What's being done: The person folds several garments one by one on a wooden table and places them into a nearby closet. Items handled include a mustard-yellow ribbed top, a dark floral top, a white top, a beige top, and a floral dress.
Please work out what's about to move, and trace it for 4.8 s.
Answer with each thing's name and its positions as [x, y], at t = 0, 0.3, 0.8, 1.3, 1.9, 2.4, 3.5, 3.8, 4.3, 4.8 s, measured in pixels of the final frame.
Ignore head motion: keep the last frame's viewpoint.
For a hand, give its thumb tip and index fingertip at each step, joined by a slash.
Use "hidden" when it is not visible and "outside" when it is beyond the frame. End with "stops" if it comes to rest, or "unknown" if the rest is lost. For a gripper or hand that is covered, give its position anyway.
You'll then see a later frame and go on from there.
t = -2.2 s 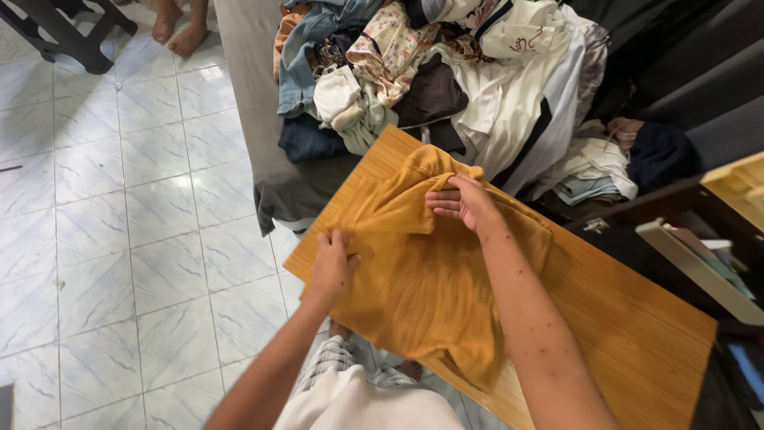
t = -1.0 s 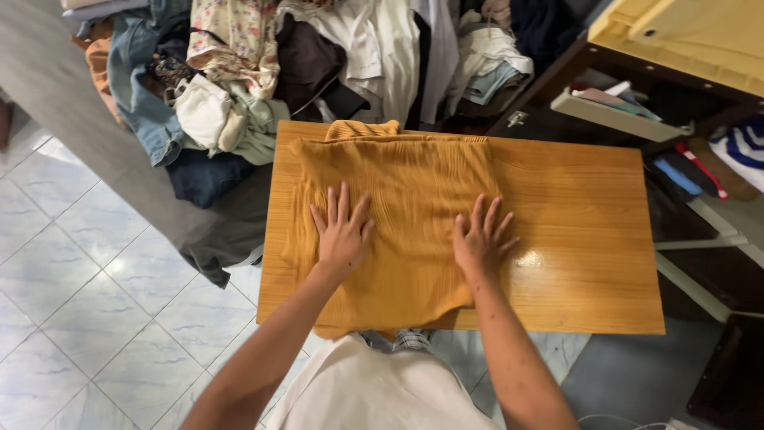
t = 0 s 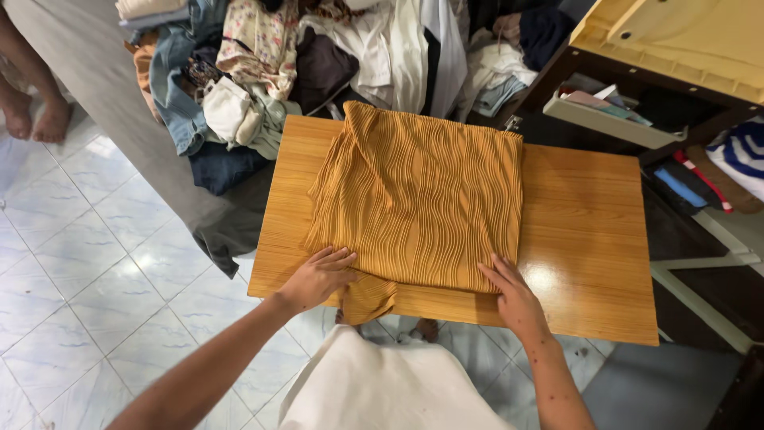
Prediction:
mustard-yellow ribbed top: [418, 203] [418, 205] [429, 192] [432, 204] [430, 200] [440, 203] [429, 219] [428, 224] [429, 228] [426, 233]
left hand: [336, 282]/[358, 273] [331, 262]/[343, 248] [356, 204]/[352, 192] [358, 200]/[358, 188] [370, 187]/[364, 171] [400, 115]/[380, 116] [389, 236]/[395, 221] [396, 242]/[392, 238] [402, 223]/[419, 186] [393, 225]/[400, 223]
right hand: [505, 295]/[482, 264] [514, 281]/[511, 270] [520, 241]/[527, 235] [531, 241]/[537, 245] [419, 198]/[422, 200] [509, 168]/[538, 151] [519, 213]/[514, 209] [516, 219]/[522, 199] [519, 225]/[532, 220] [422, 239]/[419, 232]

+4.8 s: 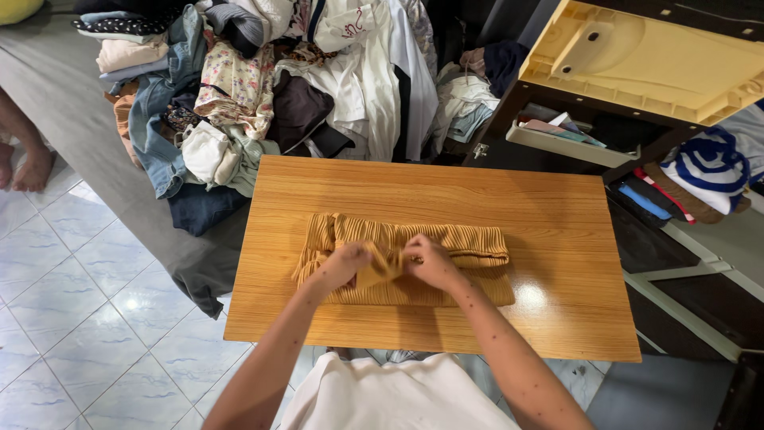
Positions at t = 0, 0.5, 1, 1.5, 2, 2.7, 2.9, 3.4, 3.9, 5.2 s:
mustard-yellow ribbed top: [403, 260] [404, 260] [439, 250] [401, 244] [400, 251] [427, 254] [431, 256] [496, 301] [657, 309] outside
left hand: [370, 255]/[378, 252] [399, 280]/[394, 242] [437, 270]/[438, 236] [357, 214]/[368, 220] [376, 236]/[368, 237] [406, 240]/[384, 231] [410, 243]/[389, 240] [494, 267]/[470, 263] [647, 274]/[625, 260] [761, 66]/outside
right hand: [400, 267]/[397, 259] [485, 248]/[532, 251] [516, 226]/[530, 212] [364, 251]/[374, 224] [413, 253]/[427, 234] [437, 274]/[447, 249] [450, 264]/[478, 266] [523, 303]/[503, 298] [705, 324]/[687, 304] outside

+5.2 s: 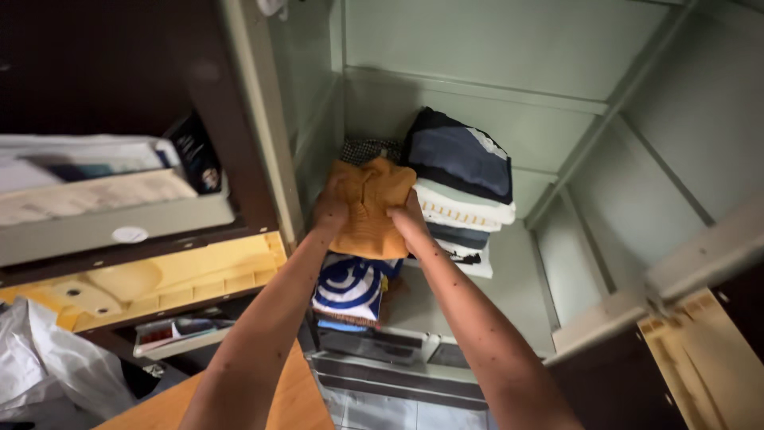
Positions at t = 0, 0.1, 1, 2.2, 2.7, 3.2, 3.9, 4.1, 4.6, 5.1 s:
mustard-yellow ribbed top: [370, 205] [373, 180] [384, 141] hidden hidden hidden hidden hidden hidden hidden
left hand: [338, 201]/[343, 175] [346, 186]/[340, 161] [352, 180]/[347, 168] outside outside outside outside outside outside outside
right hand: [390, 211]/[397, 183] [389, 191]/[393, 162] [362, 202]/[367, 179] outside outside outside outside outside outside outside

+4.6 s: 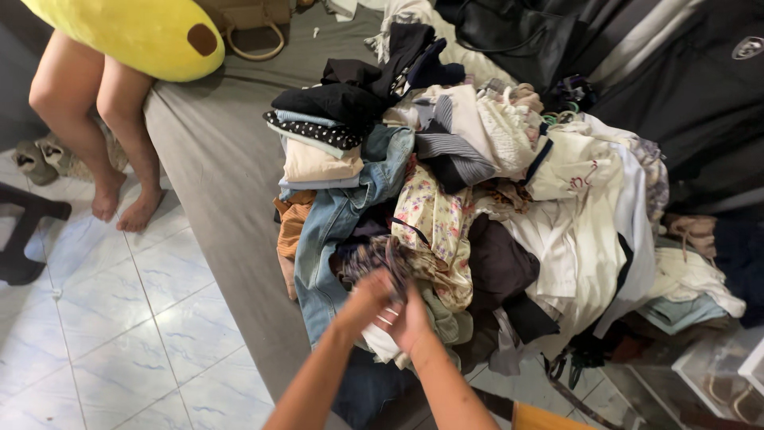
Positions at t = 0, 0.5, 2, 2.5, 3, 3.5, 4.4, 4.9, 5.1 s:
dark floral top with straps: [376, 265] [470, 344] outside outside outside outside outside outside outside
left hand: [390, 287]/[395, 285] [418, 341]/[449, 344] outside outside outside outside outside outside outside
right hand: [412, 285]/[393, 290] [514, 381]/[489, 344] outside outside outside outside outside outside outside

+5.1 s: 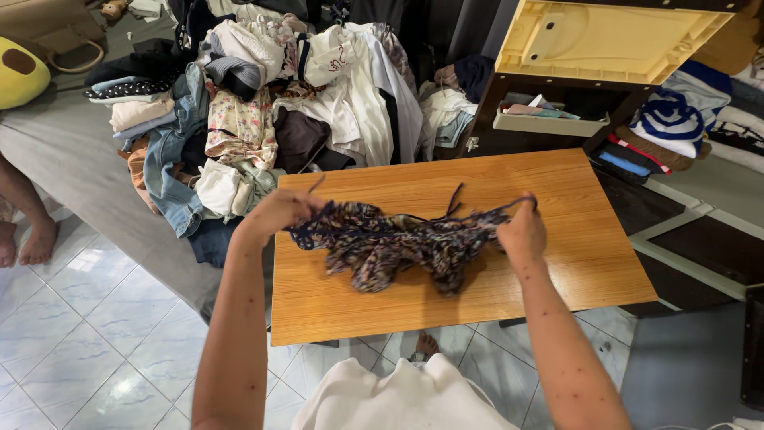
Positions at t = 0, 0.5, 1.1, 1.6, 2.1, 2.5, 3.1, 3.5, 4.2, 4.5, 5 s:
dark floral top with straps: [396, 242] [407, 210] [397, 237] [392, 240] [392, 241] [373, 230] [349, 183] [342, 206] [368, 232] [361, 207] [359, 231]
left hand: [302, 209]/[310, 204] [307, 182]/[291, 138] [302, 201]/[312, 194] [323, 241]/[329, 205] [312, 251]/[320, 232] [279, 209]/[266, 169] [329, 161]/[329, 86] [249, 185]/[261, 140] [310, 139]/[325, 109] [301, 127]/[312, 74] [211, 159]/[223, 147]
right hand: [505, 223]/[526, 194] [495, 232]/[513, 213] [477, 271]/[469, 257] [437, 226]/[439, 209] [433, 244]/[449, 237] [485, 194]/[479, 180] [369, 237]/[357, 212] [434, 196]/[440, 199] [519, 210]/[510, 204] [369, 244]/[351, 235] [442, 231]/[455, 218]

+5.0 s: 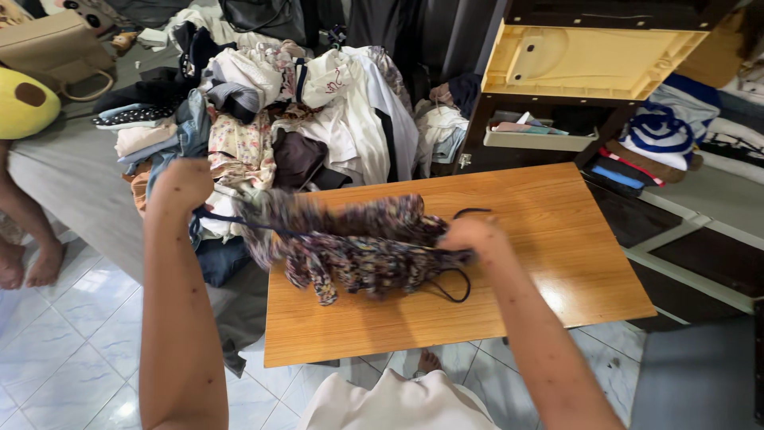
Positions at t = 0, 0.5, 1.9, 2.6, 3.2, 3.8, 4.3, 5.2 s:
dark floral top with straps: [352, 247] [404, 239] [406, 257] [401, 252] [401, 250] [414, 250] [395, 251] [387, 233]
left hand: [206, 180]/[218, 167] [285, 210]/[287, 208] [317, 231]/[310, 232] [304, 234]/[295, 230] [330, 282]/[325, 266] [357, 257]/[353, 250] [349, 235]/[349, 244] [305, 237]/[313, 208]
right hand: [436, 245]/[448, 232] [471, 254]/[491, 220] [426, 291]/[427, 287] [403, 274]/[402, 273] [379, 267]/[376, 253] [387, 221]/[397, 209] [430, 228]/[408, 222] [416, 225]/[411, 201]

